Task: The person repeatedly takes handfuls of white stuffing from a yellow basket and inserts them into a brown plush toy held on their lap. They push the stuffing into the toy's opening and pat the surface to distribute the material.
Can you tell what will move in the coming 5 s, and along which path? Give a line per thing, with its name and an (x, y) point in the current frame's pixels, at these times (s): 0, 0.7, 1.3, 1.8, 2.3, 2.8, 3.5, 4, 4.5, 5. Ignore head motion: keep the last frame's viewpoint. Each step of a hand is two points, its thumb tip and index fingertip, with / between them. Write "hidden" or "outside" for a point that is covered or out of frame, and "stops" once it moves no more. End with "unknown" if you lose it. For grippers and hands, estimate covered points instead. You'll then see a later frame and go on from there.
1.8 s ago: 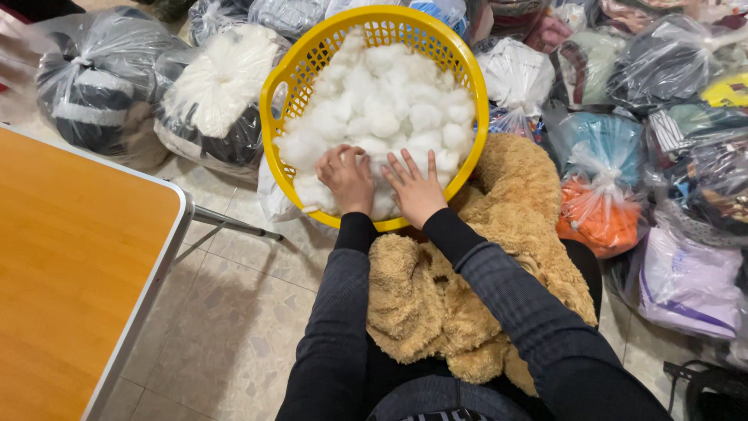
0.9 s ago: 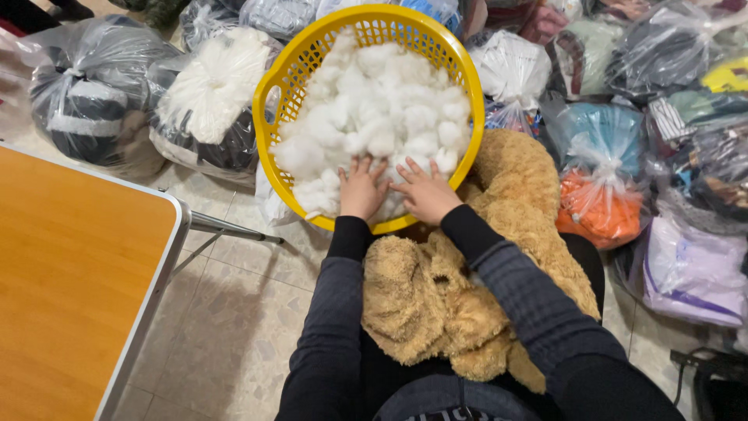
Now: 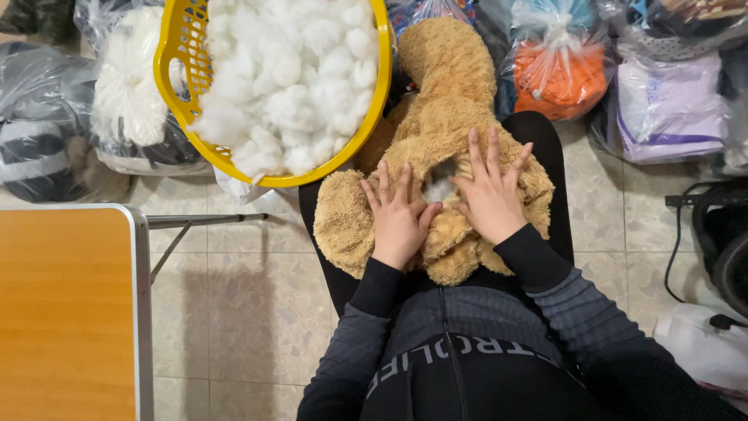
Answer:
brown plush toy: (438, 164) (440, 167) (447, 162) (446, 159) (447, 161) (447, 159) (433, 158) (430, 166) (436, 174) (427, 188)
clump of white stuffing: (438, 189) (438, 189) (449, 184) (457, 184) (454, 182) (457, 184) (432, 186) (428, 191) (405, 165) (386, 167)
left hand: (439, 205)/(428, 208) (429, 195)/(424, 199) (444, 194)/(437, 194) (449, 176)/(443, 183) (455, 201)/(445, 176) (449, 176)/(443, 186) (422, 186)/(417, 195) (410, 197)/(415, 192) (398, 177)/(395, 160) (379, 191)/(364, 161)
right hand: (454, 205)/(455, 182) (455, 172)/(465, 166) (462, 176)/(467, 181) (479, 181)/(477, 168) (475, 185)/(479, 175) (476, 187)/(472, 175) (451, 177)/(459, 177) (436, 189)/(435, 190) (433, 165)/(422, 142) (408, 185)/(411, 157)

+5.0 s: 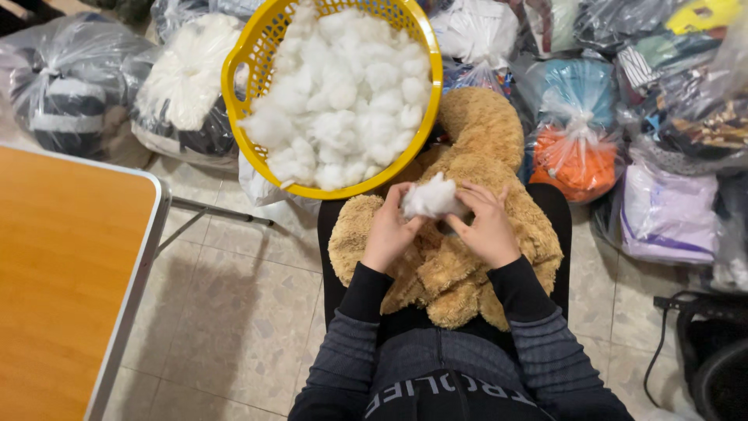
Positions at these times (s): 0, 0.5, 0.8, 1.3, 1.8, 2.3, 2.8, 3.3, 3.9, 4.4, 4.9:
brown plush toy: (458, 222) (458, 222) (458, 222) (458, 222) (458, 222) (461, 217) (465, 216) (471, 217) (471, 213) (479, 215) (478, 219)
clump of white stuffing: (431, 198) (367, 160) (291, 105) hidden hidden hidden hidden hidden hidden hidden hidden
clump of white stuffing: hidden hidden hidden hidden hidden hidden (471, 246) (471, 246) (475, 249) (461, 226) (452, 235)
left hand: (421, 217)/(413, 188) (363, 180)/(361, 166) (294, 116)/(292, 116) (292, 113)/(257, 90) (416, 209)/(418, 202) (465, 275)/(450, 273) (479, 262)/(448, 255) (461, 230)/(451, 220) (464, 255)/(456, 249) (461, 236)/(450, 234) (444, 253)/(439, 226)
right hand: (447, 218)/(454, 194) (379, 187)/(387, 151) (305, 131)/(297, 80) (316, 147)/(303, 99) (455, 202)/(462, 201) (475, 264)/(492, 266) (479, 273)/(491, 272) (491, 279)/(505, 283) (490, 275)/(504, 282) (486, 276)/(501, 279) (469, 257)/(461, 222)

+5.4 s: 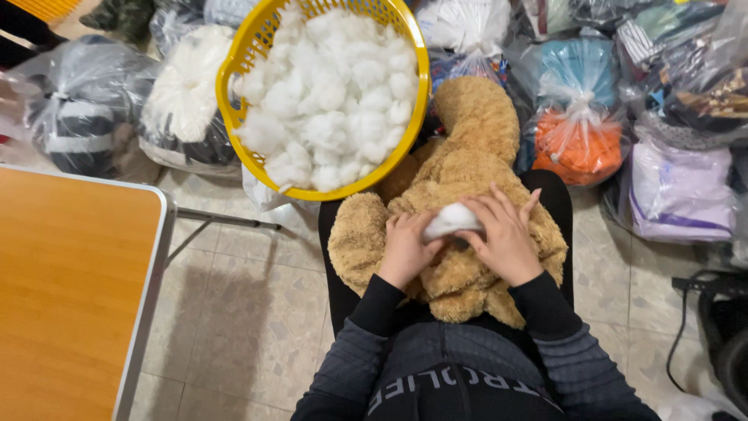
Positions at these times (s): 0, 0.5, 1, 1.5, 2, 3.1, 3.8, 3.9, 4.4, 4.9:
brown plush toy: (456, 199) (456, 199) (456, 199) (456, 199) (464, 199) (468, 205) (460, 212) stops
clump of white stuffing: (452, 221) (373, 118) (381, 25) stops
left hand: (443, 241)/(438, 211) (385, 128)/(355, 121) (373, 30)/(334, 36) (409, 146)/(406, 132) (457, 232)/(458, 217) (449, 248)/(454, 242) (453, 261)/(452, 249) (451, 256)/(448, 253) (432, 245)/(424, 251) (447, 256)/(444, 255)
right hand: (456, 235)/(462, 201) (399, 176)/(404, 126) (392, 126)/(393, 75) (443, 154)/(443, 126) (477, 227)/(483, 211) (455, 283)/(464, 262) (448, 305)/(448, 286) (449, 287)/(452, 271) (469, 281)/(489, 283) (467, 283)/(483, 274)

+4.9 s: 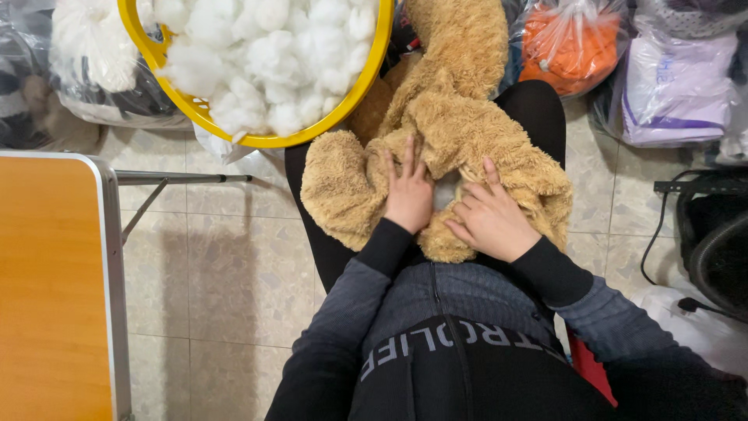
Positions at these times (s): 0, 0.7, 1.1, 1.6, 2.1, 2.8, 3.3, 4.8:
brown plush toy: (442, 147) (438, 137) (444, 133) (441, 135) (447, 140) (446, 131) (448, 142) (417, 161)
clump of white stuffing: (444, 193) (436, 177) (432, 168) (427, 171) (425, 154) (433, 154) (415, 142) hidden
left hand: (425, 195)/(423, 194) (420, 168)/(415, 178) (419, 155)/(411, 153) (435, 183)/(412, 170) (418, 159)/(410, 148) (440, 175)/(416, 121) (391, 154)/(391, 130) (263, 97)/(221, 65)
right hand: (448, 223)/(465, 211) (451, 212)/(459, 206) (447, 189)/(455, 182) (446, 167)/(444, 167) (446, 144)/(442, 129) (446, 159)/(449, 153) (437, 189)/(442, 137) (281, 126)/(267, 77)

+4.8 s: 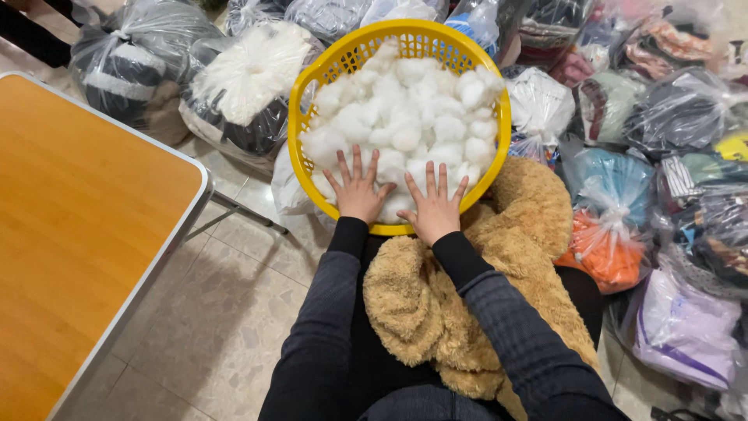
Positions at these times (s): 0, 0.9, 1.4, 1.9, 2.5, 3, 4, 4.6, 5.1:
brown plush toy: (491, 287) (491, 287) (515, 272) (512, 272) (507, 269) (498, 267) (500, 267) (487, 273) (487, 273)
clump of white stuffing: hidden hidden hidden hidden hidden hidden (516, 291) (490, 278) hidden
left hand: (395, 186)/(375, 152) (398, 187)/(384, 159) (522, 307)/(526, 297) (515, 325)/(514, 315) (505, 292)/(507, 285) (506, 306)/(499, 304) (531, 293)/(516, 253) (489, 282)/(489, 260) (435, 213)/(406, 173)
right hand: (399, 213)/(408, 174) (470, 226)/(471, 202) (525, 326)/(531, 315) (531, 330)/(540, 304) (532, 334)/(539, 298) (530, 330)/(539, 296) (532, 305)/(536, 308) (533, 316)/(535, 305) (495, 301)/(501, 281)

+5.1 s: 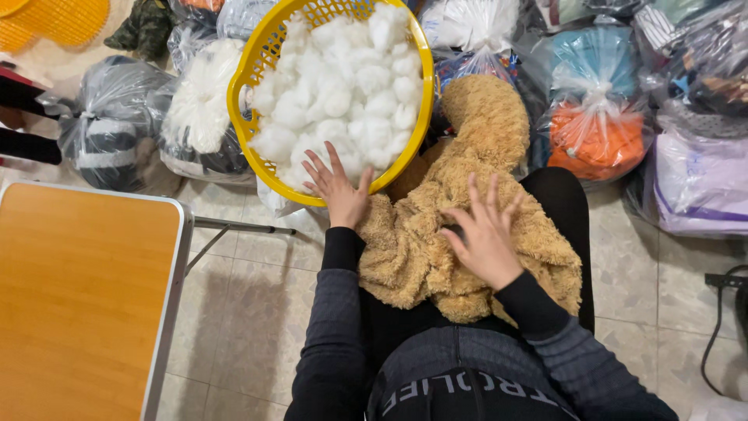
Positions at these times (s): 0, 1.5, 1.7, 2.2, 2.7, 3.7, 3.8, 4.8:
brown plush toy: (465, 213) (465, 213) (465, 213) (479, 204) (479, 197) (489, 206) stops
left hand: (370, 171)/(326, 144) (322, 134)/(320, 117) (300, 127)/(305, 110) (481, 247)/(478, 236) (479, 260)/(473, 237) (478, 259)/(457, 255) (477, 262)/(457, 259) (471, 245)/(465, 247)
right hand: (442, 232)/(445, 212) (376, 147)/(376, 103) (439, 147)/(441, 95) (497, 242)/(499, 223) (500, 262)/(518, 263) (511, 272)/(541, 274) (512, 273)/(540, 273) (499, 278)/(514, 266)

